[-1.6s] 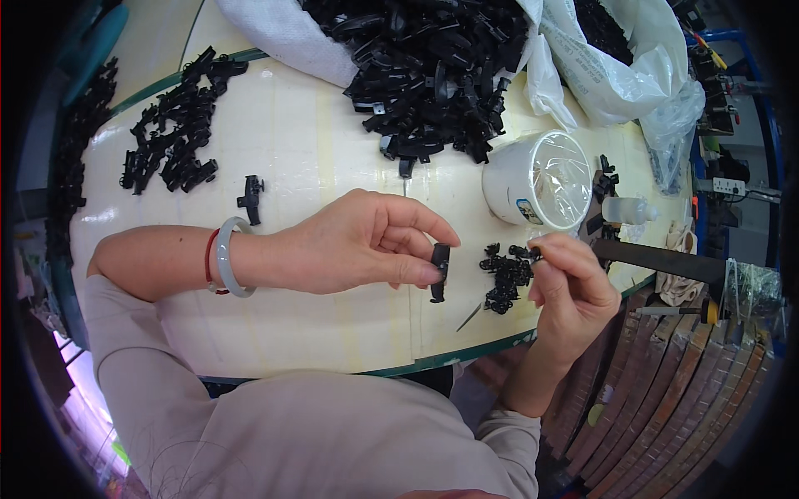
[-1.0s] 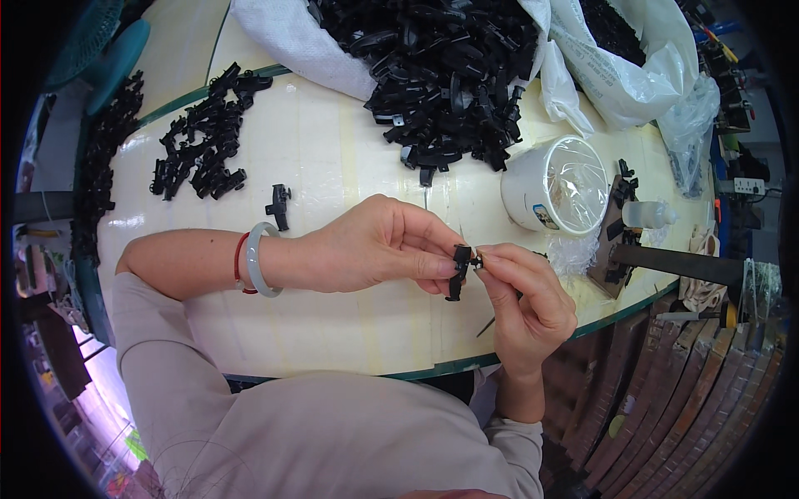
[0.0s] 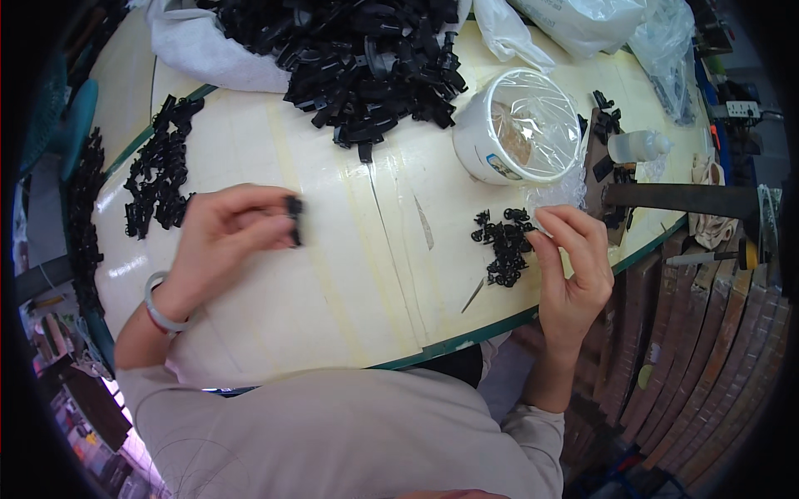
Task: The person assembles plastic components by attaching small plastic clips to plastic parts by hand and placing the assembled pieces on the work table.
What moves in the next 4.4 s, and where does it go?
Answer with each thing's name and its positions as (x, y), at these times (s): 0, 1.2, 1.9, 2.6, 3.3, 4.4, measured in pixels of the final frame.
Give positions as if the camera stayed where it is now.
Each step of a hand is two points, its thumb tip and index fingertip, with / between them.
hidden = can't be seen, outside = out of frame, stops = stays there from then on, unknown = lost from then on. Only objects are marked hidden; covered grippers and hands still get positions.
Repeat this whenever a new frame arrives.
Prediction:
black plastic part: (295, 221) (227, 199) (227, 199) (227, 199) (227, 199) hidden
pile of assembled black plastic parts: (159, 168) (159, 168) (159, 168) (158, 185) (102, 214) hidden
left hand: (276, 228)/(286, 205) (360, 5)/outside (385, 186)/(409, 129) (253, 122)/(220, 86) (139, 163)/(129, 136) (251, 151)/(235, 124)
right hand: (521, 237)/(534, 215) (483, 236)/(489, 227) (502, 240)/(510, 221) (532, 222)/(535, 207) (534, 208)/(535, 190) (525, 216)/(529, 203)

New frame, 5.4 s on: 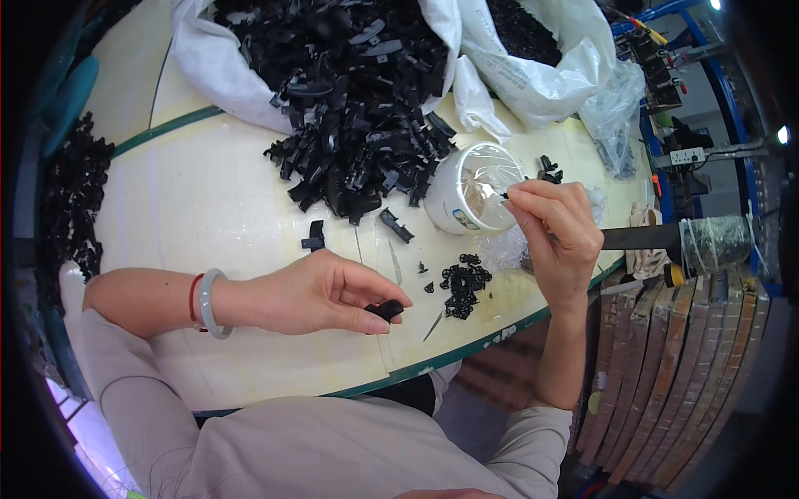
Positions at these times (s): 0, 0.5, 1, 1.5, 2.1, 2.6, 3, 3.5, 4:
black plastic part: (386, 311) (380, 294) (386, 293) (386, 295) (383, 302) (254, 261) (158, 231) stops
black plastic part: (315, 236) (315, 236) (315, 236) (315, 236) (315, 236) (315, 236) (315, 236) (320, 235) (343, 252)
small black plastic clip: (504, 196) (495, 193) (441, 282) (405, 291) (394, 294) hidden hidden hidden hidden
small black plastic clip: hidden hidden hidden hidden hidden hidden (492, 262) (457, 298) (451, 287)
left hand: (377, 327)/(403, 302) (377, 301)/(400, 286) (380, 295)/(403, 274) (375, 296)/(396, 281) (376, 303)/(394, 288) (244, 268)/(256, 253) (146, 232)/(146, 221) (313, 253)/(311, 221) (329, 268)/(337, 249)
right hand: (517, 206)/(521, 194) (512, 202)/(510, 188) (435, 295)/(444, 278) (402, 300)/(415, 288) (397, 304)/(406, 291) (482, 274)/(496, 257) (495, 271)/(498, 264) (447, 309)/(462, 290) (448, 300)/(457, 282)

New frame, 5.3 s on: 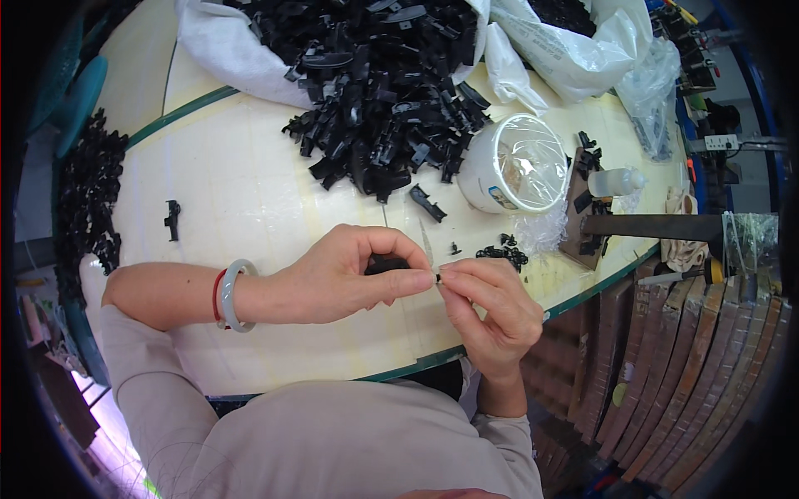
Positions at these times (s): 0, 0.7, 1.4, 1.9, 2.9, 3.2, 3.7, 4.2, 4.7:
black plastic part: (387, 264) (410, 282) (421, 265) (422, 269) (400, 279) (243, 236) (226, 232) (203, 227) (203, 227)
black plastic part: (427, 203) (427, 203) (427, 203) (427, 203) (427, 203) (427, 203) (427, 203) (425, 220) (398, 271)
small black plastic clip: (438, 278) (528, 162) (446, 260) (435, 260) hidden hidden hidden hidden hidden
small black plastic clip: hidden hidden hidden hidden hidden (503, 238) (529, 252) (522, 268) (508, 265)
left hand: (421, 277)/(431, 275) (410, 274)/(434, 258) (411, 264)/(433, 248) (412, 268)/(431, 253) (387, 281)/(406, 263) (234, 239)/(239, 217) (283, 225)/(304, 182) (385, 239)/(415, 219) (384, 289)/(390, 272)
right hand: (451, 287)/(457, 272) (545, 178)/(542, 162) (454, 272)/(460, 253) (439, 272)/(445, 254) (441, 281)/(450, 257) (517, 244)/(524, 230) (535, 257)/(537, 245) (531, 274)/(527, 251) (510, 272)/(515, 254)

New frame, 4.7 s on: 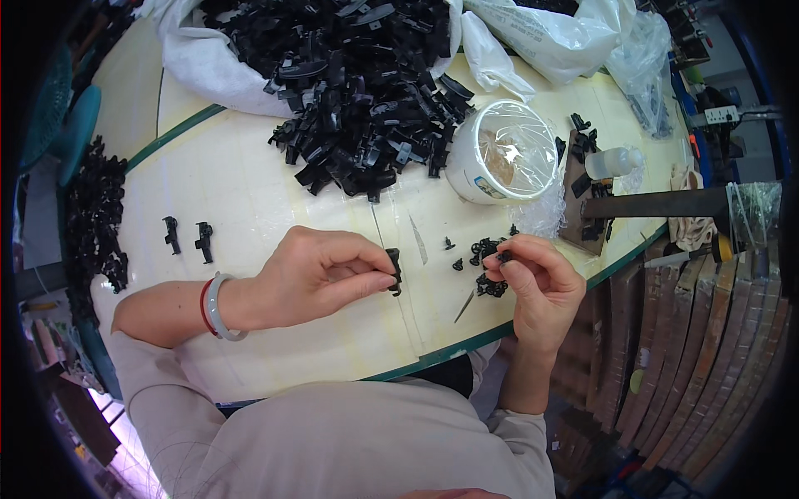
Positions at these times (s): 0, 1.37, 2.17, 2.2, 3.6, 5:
black plastic part: (393, 271) (404, 264) (388, 273) (386, 274) (235, 240) (235, 240)
black plastic part: hidden hidden hidden hidden (359, 235) (385, 269)
small black plastic clip: (504, 257) (433, 253) (393, 265) (392, 266) hidden hidden
left hand: (380, 289)/(386, 272) (392, 265)/(410, 244) (385, 282)/(404, 263) (378, 282)/(396, 262) (340, 261)/(350, 246) (380, 270)/(408, 246)
right hand: (508, 264)/(511, 245) (439, 264)/(443, 249) (415, 271)/(412, 253) (420, 273)/(419, 253) (521, 270)/(514, 251) (510, 271)/(502, 246)

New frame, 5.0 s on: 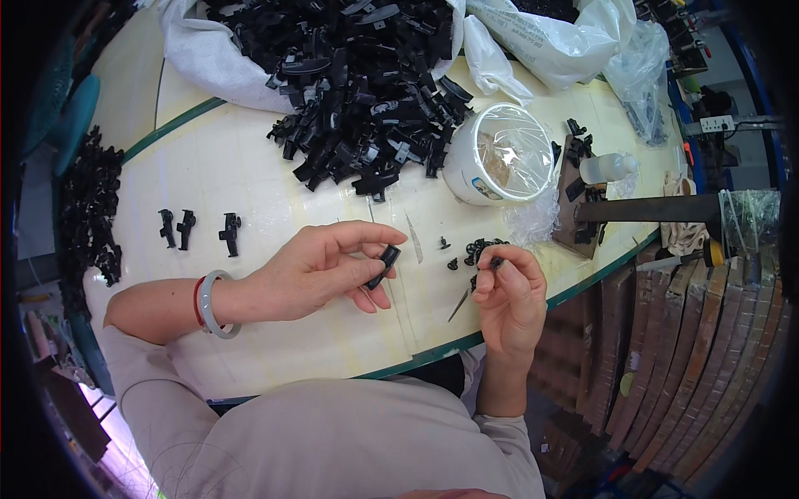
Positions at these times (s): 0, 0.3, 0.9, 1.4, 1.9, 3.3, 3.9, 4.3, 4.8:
black plastic part: (381, 267) (386, 271) (389, 278) (381, 267) (383, 256) (391, 271) (390, 273) (324, 258) (227, 224)
small black plastic clip: (496, 263) (498, 257) (516, 151) (515, 215) (431, 249) (412, 261) (404, 265) hidden hidden
left hand: (376, 267)/(404, 244) (378, 272)/(404, 252) (383, 281)/(407, 260) (380, 273)/(409, 256) (382, 263)/(407, 240) (384, 269)/(398, 234) (383, 274)/(396, 237) (309, 257)/(314, 230) (228, 226)/(228, 194)
right hand: (504, 271)/(497, 246) (508, 266)/(501, 242) (544, 179)/(533, 147) (512, 228)/(516, 206) (433, 261)/(437, 241) (411, 270)/(417, 253) (408, 272)/(410, 255) (468, 270)/(489, 240) (509, 247)/(513, 238)

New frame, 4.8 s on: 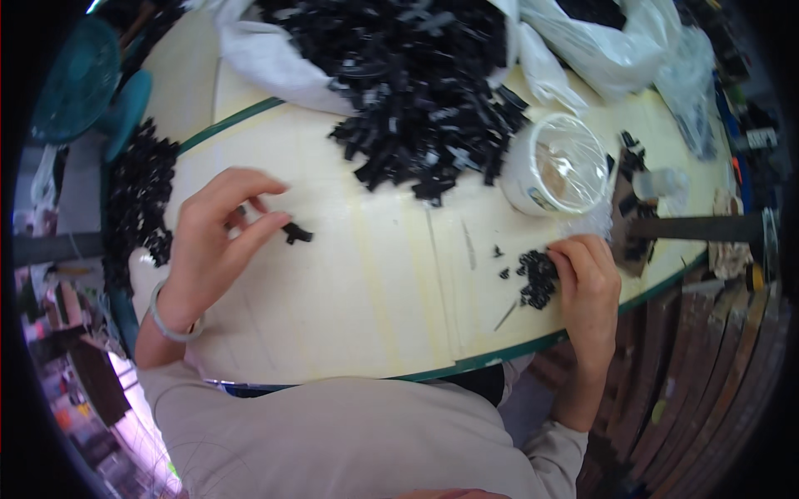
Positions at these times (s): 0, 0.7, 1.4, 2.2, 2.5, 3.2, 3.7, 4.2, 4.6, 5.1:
black plastic part: hidden hidden hidden (387, 266) (391, 257) (399, 263) (414, 275) (442, 284) (438, 284) (439, 291)
handful of black plastic parts: hidden (439, 188) (447, 234) stops
small black plastic clip: hidden (571, 262) (582, 244) (640, 190) (623, 201) (603, 199) (560, 165) (501, 268) (459, 276) (449, 281)
left hand: (278, 222)/(279, 192) (397, 204)/(417, 185) (395, 262)/(410, 220) (385, 249)/(386, 211) (395, 288)/(385, 246) (385, 268)/(379, 256) (410, 281)/(432, 266) (434, 284)/(457, 266) (429, 282)/(452, 268) (429, 293)/(452, 275)
right hand: (557, 257)/(561, 247) (574, 273)/(576, 257) (582, 254)/(593, 236) (652, 191)/(636, 167) (633, 210)/(619, 180) (606, 209)/(607, 184) (576, 173)/(573, 155) (497, 282)/(505, 262) (460, 287)/(466, 270) (452, 291)/(454, 273)

